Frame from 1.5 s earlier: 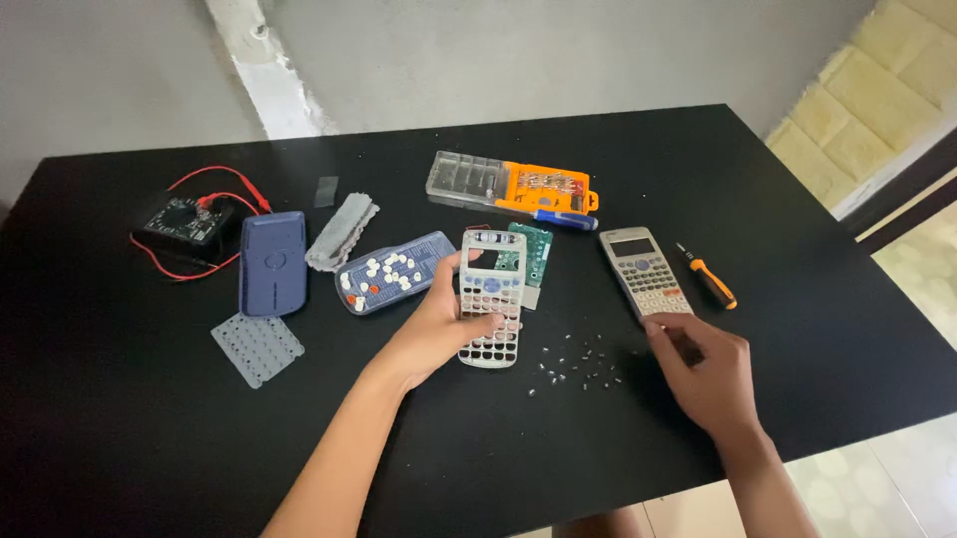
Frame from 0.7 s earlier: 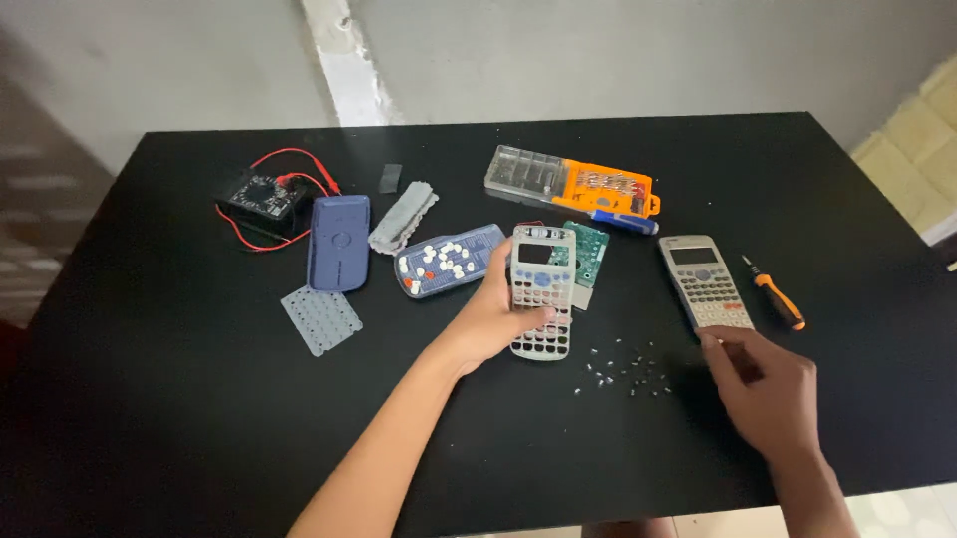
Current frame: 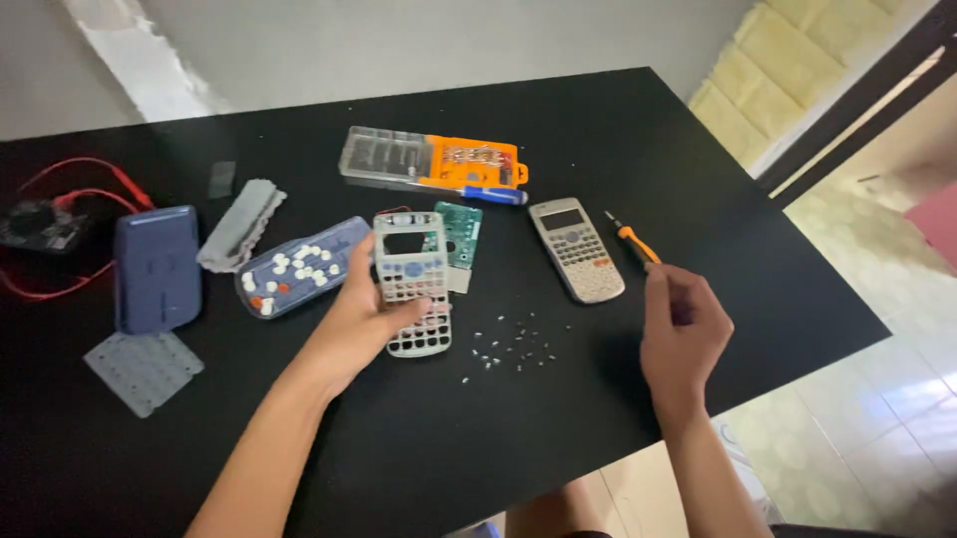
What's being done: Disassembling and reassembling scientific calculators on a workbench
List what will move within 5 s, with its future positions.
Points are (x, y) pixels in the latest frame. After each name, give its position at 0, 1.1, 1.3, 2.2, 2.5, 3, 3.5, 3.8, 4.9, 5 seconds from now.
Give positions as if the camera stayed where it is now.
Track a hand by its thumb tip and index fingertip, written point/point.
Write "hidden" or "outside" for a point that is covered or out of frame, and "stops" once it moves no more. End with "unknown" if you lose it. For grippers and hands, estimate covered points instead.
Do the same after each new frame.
small black calculator key: hidden hidden hidden hidden hidden hidden (522, 321) (521, 322) (546, 222) (509, 222)
left hand: (425, 305)/(376, 231) (426, 295)/(371, 227) (423, 293)/(363, 230) (423, 281)/(372, 227) (424, 275)/(374, 226) (426, 274)/(378, 227) (430, 275)/(380, 227) (425, 278)/(377, 228) (417, 281)/(373, 231) (417, 286)/(378, 231)
right hand: (661, 272)/(653, 264) (617, 302)/(612, 300) (615, 300)/(611, 299) (610, 301)/(606, 297) (599, 310)/(595, 305) (572, 327)/(569, 320) (529, 326)/(529, 322) (528, 329)/(526, 326) (551, 229)/(555, 208) (517, 222)/(511, 202)

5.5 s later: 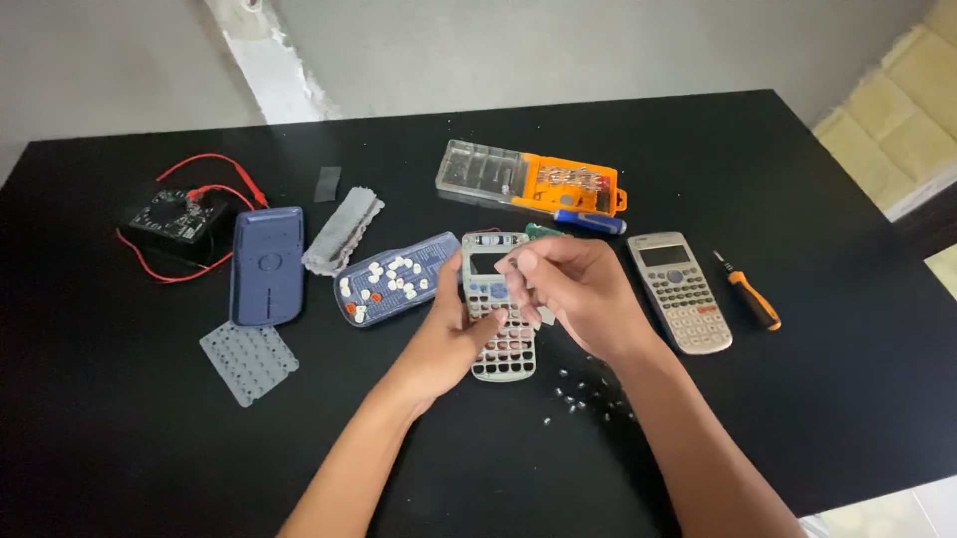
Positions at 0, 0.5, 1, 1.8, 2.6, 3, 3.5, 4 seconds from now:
small black calculator key: (514, 257) (525, 272) (538, 261) (491, 302) (501, 288) (506, 280) (492, 292) (493, 293)
right hand: (522, 260)/(508, 270) (529, 279)/(524, 264) (541, 273)/(525, 252) (499, 309)/(486, 297) (557, 259)/(542, 244) (517, 282)/(502, 266) (505, 291)/(487, 285) (503, 292)/(486, 289)

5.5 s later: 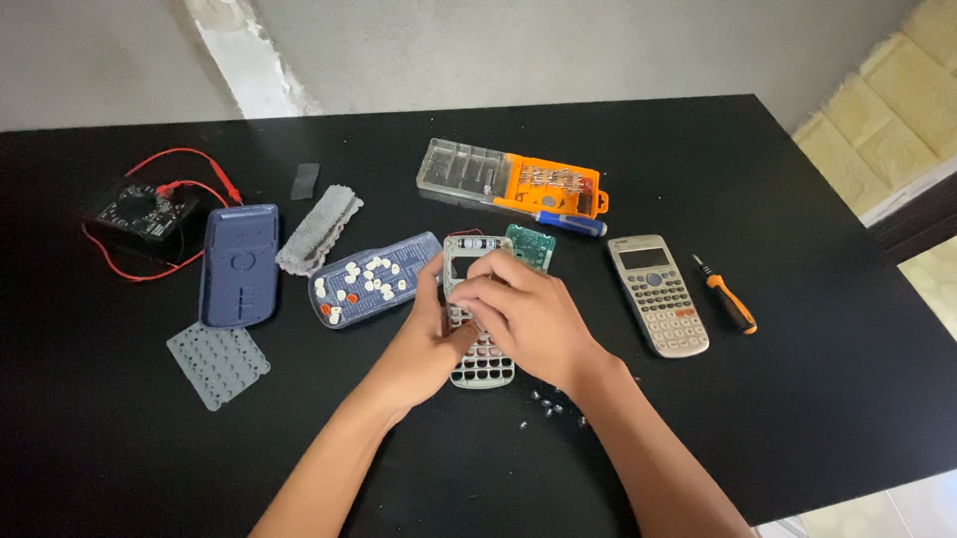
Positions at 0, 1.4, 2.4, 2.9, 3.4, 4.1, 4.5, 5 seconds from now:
left hand: (477, 321)/(452, 249) (484, 312)/(456, 252) (480, 315)/(460, 255) (485, 322)/(465, 259) (487, 324)/(464, 262) (485, 326)/(462, 260) (497, 323)/(470, 260) (499, 324)/(471, 256)
right hand: (465, 297)/(458, 301) (522, 289)/(514, 293) (532, 301)/(510, 304) (670, 381)/(651, 377) (654, 378)/(650, 369) (642, 386)/(635, 377) stops

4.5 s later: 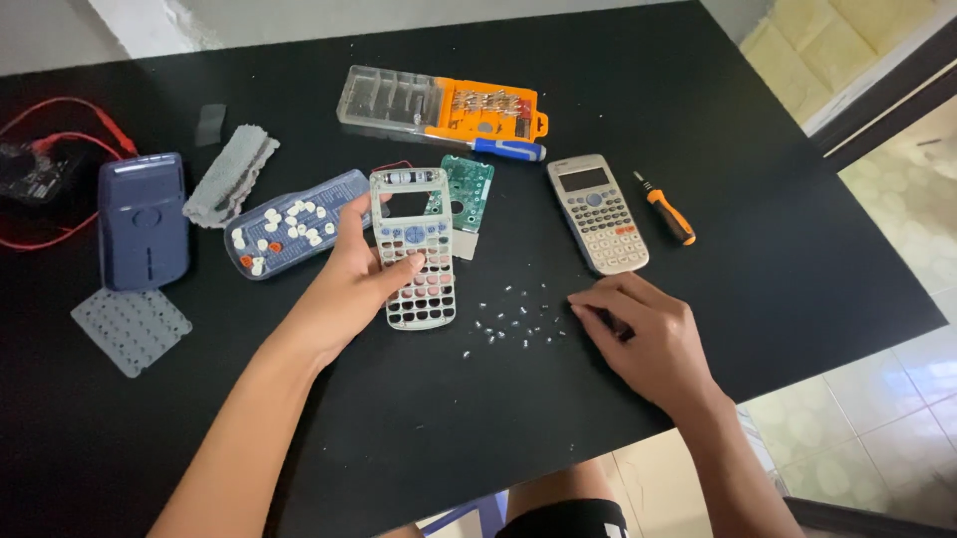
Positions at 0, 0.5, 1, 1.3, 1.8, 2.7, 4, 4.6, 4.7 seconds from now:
small black calculator key: hidden hidden hidden hidden hidden (516, 311) (400, 223) (382, 241) (378, 241)
right hand: (582, 308)/(571, 301) (583, 306)/(573, 302) (583, 306)/(572, 300) (582, 307)/(571, 301) (582, 306)/(573, 299) (530, 310)/(529, 307) (412, 222)/(390, 215) (400, 236)/(382, 234) (396, 236)/(377, 240)

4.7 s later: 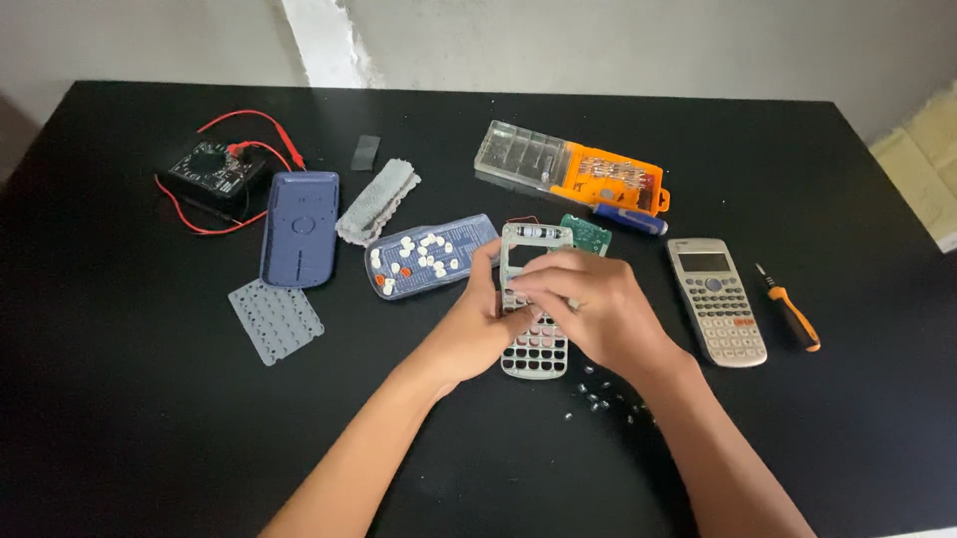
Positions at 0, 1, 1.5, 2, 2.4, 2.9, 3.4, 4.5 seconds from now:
right hand: (528, 288)/(512, 289) (531, 298)/(517, 303) (546, 290)/(532, 303) (543, 288)/(533, 309) (536, 292)/(534, 305) (538, 291)/(530, 307) (536, 289)/(529, 305) (658, 378)/(655, 359)

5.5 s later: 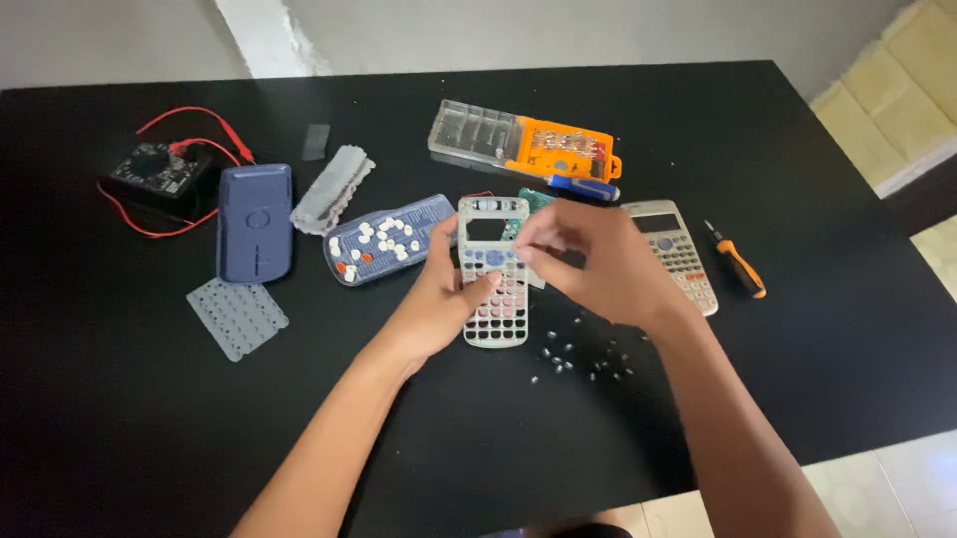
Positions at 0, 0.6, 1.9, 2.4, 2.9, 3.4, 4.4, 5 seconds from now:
small black calculator key: (517, 250) (502, 250) (480, 266) hidden hidden hidden hidden hidden
left hand: (496, 274)/(467, 211) (496, 271)/(472, 209) (495, 291)/(467, 218) (500, 288)/(468, 216) (503, 286)/(468, 210) (493, 274)/(467, 214) (496, 279)/(465, 216) (511, 290)/(472, 218)
right hand: (525, 255)/(517, 239) (504, 257)/(494, 232) (499, 266)/(485, 267) (514, 268)/(483, 272) (539, 242)/(515, 257) (692, 361)/(670, 368) (676, 358)/(655, 364) (676, 355)/(654, 366)

